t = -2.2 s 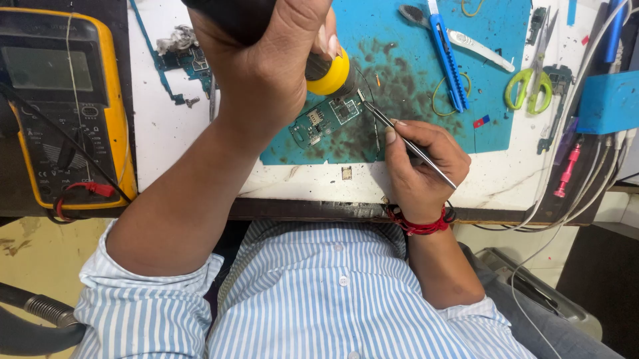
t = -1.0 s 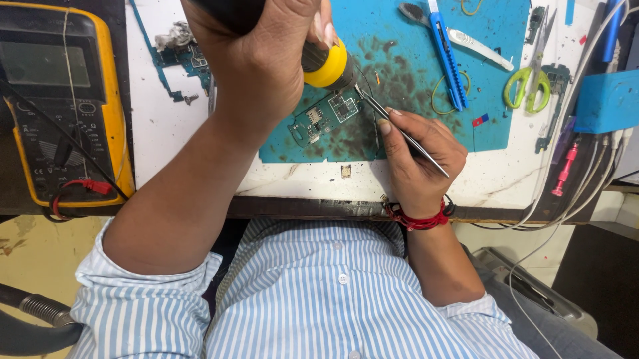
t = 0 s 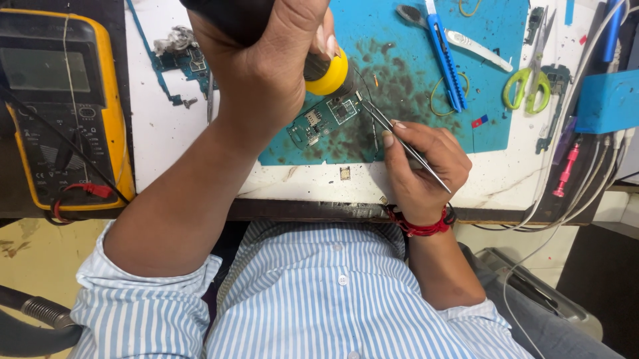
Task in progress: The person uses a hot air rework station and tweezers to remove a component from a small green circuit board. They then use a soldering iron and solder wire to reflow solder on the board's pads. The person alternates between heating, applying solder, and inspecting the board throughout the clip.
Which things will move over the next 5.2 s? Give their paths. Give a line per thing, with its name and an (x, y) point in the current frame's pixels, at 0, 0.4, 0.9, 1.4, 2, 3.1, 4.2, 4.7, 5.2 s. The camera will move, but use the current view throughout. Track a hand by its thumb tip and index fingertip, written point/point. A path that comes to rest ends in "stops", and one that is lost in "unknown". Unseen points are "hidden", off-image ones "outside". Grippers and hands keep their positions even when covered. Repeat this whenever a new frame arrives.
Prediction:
black and yellow hot air gun: (316, 67) (320, 70) (323, 74) (324, 75) (318, 69) (310, 60) (221, 106) outside hidden
metal tweezers: (406, 147) (407, 145) (407, 145) (406, 144) (408, 143) (408, 142) (430, 133) (424, 143) (424, 141)
tiny metal circuit component: (358, 96) (358, 96) (358, 96) (358, 96) (358, 96) (357, 93) (369, 82) stops
left hand: outside/(323, 24) outside/(326, 24) (326, 10)/(339, 10) (328, 9)/(340, 19) outside/(324, 32) outside/(309, 22) (79, 133)/(168, 128) outside outside/(46, 181)
right hand: (388, 134)/(397, 129) (387, 135)/(397, 129) (387, 134)/(397, 128) (387, 132)/(395, 127) (387, 131)/(396, 125) (387, 131)/(396, 123) (412, 123)/(425, 114) (408, 133)/(418, 124) (405, 134)/(418, 122)

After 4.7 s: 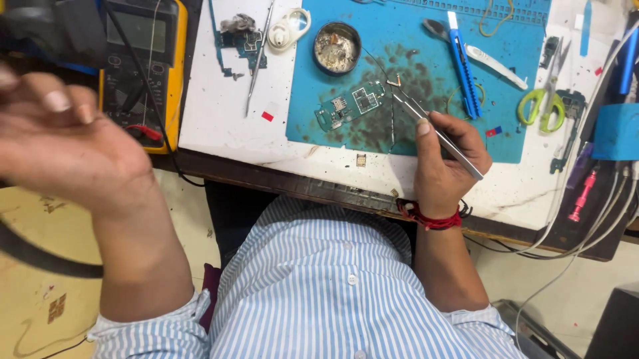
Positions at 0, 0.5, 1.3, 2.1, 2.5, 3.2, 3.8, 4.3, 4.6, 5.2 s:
metal tweezers: (439, 135) (439, 132) (442, 123) (441, 122) (434, 128) (407, 125) stops
round metal flux tin: (336, 49) (336, 49) (336, 49) (336, 49) (336, 49) (357, 73) (363, 78) stops
tiny metal circuit component: (392, 83) (392, 83) (392, 83) (401, 74) stops
left hand: outside/(17, 96) (51, 139)/(120, 115) (356, 133)/(344, 104) (353, 129)/(339, 97) (347, 110)/(325, 67) (363, 103)/(341, 46) (367, 111)/(346, 52) stops
right hand: (426, 124)/(435, 116) (423, 124)/(435, 115) (427, 115)/(437, 106) (427, 115)/(438, 108) (416, 120)/(426, 109) (390, 123)/(400, 108) (389, 121)/(398, 109) (397, 125)/(407, 112) (390, 124)/(401, 110) (392, 123)/(402, 109)

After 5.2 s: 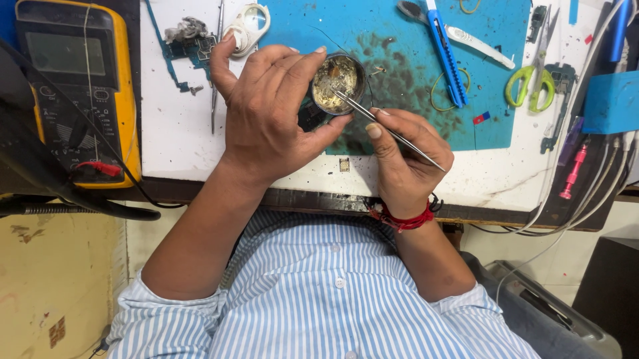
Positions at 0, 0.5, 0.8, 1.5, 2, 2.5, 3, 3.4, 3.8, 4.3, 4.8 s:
metal tweezers: (390, 131) (393, 131) (390, 129) (391, 129) (387, 130) (409, 132) (411, 119) (410, 120) (407, 120) (420, 125) (417, 128)
round metal flux tin: (337, 84) (338, 83) (338, 82) (336, 83) (337, 83) (303, 58) (290, 43) stops
left hand: (346, 120)/(317, 58) (347, 118)/(318, 59) (346, 120)/(318, 58) (345, 117)/(316, 58) (345, 118)/(317, 59) (316, 91)/(276, 34) (336, 120)/(309, 89) (335, 133)/(308, 111) (330, 131)/(307, 114) stops
right hand: (372, 129)/(382, 114) (374, 129)/(384, 114) (371, 127)/(382, 111) (375, 128)/(384, 113) (367, 127)/(377, 112) (394, 131)/(405, 116) (395, 118)/(404, 102) (391, 118)/(401, 102) (390, 118)/(399, 103) (403, 116)/(409, 108) (400, 118)/(407, 112)

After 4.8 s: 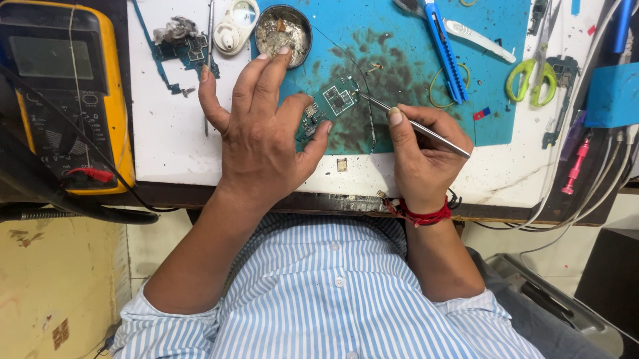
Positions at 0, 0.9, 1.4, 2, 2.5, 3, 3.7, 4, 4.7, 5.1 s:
metal tweezers: (413, 125) (376, 181) (147, 268) (94, 352) (275, 116) (295, 118) (299, 122) stops
grey soldering iron: hidden hidden hidden (126, 43) (462, 167) (409, 147) (408, 148) (410, 148) (416, 158) (416, 158)
left hand: (323, 127)/(301, 111) (332, 141)/(341, 130) (213, 236)/(185, 233) (108, 349)/(80, 336) (323, 108)/(309, 104) (329, 103)/(316, 99) stops
right hand: (396, 115)/(403, 108) (344, 161)/(359, 155) (223, 55)/(221, 10) (74, 10)/outside (448, 133)/(456, 127) (383, 128)/(393, 118) (379, 130)/(388, 119) (380, 130)/(388, 120) (390, 136)/(399, 132) (389, 136)/(398, 132)

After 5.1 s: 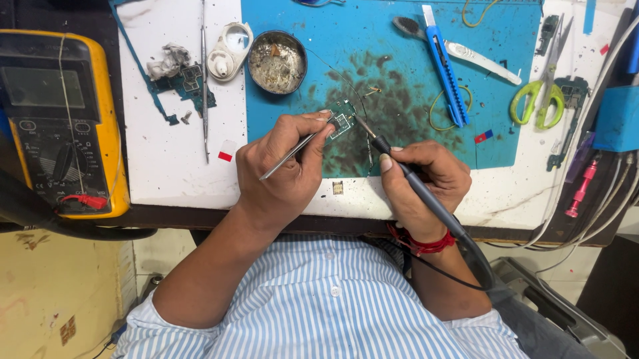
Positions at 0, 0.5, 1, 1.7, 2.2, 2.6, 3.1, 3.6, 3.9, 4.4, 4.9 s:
grey soldering iron: (416, 182) (418, 183) (411, 174) (407, 174) (407, 175) (413, 181) (413, 183) (406, 174) (405, 173) (409, 175) (416, 183)
right hand: (389, 158)/(398, 154) (390, 156)/(401, 151) (388, 152)/(397, 148) (379, 150)/(388, 139) (382, 153)/(392, 142) (388, 160)/(399, 153) (385, 160)/(395, 154) (379, 151)/(389, 141) (376, 151)/(386, 140) (382, 153)/(392, 144) (388, 158)/(400, 154)

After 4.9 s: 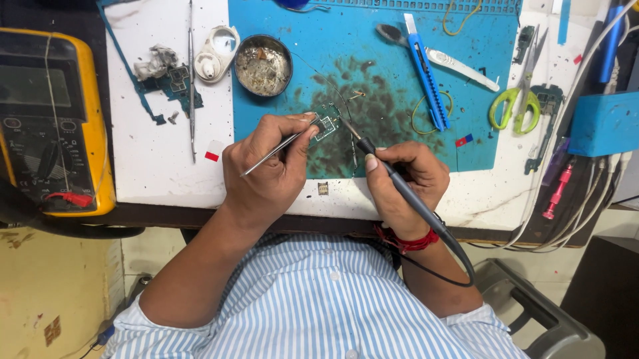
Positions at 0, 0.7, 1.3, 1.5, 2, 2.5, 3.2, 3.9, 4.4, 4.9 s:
grey soldering iron: (399, 183) (405, 188) (404, 188) (405, 188) (391, 173) (401, 179) (403, 180) stops
right hand: (373, 159)/(383, 156) (378, 164)/(387, 161) (378, 164)/(385, 163) (379, 164)/(387, 163) (365, 152)/(374, 142) (377, 156)/(386, 151) stops

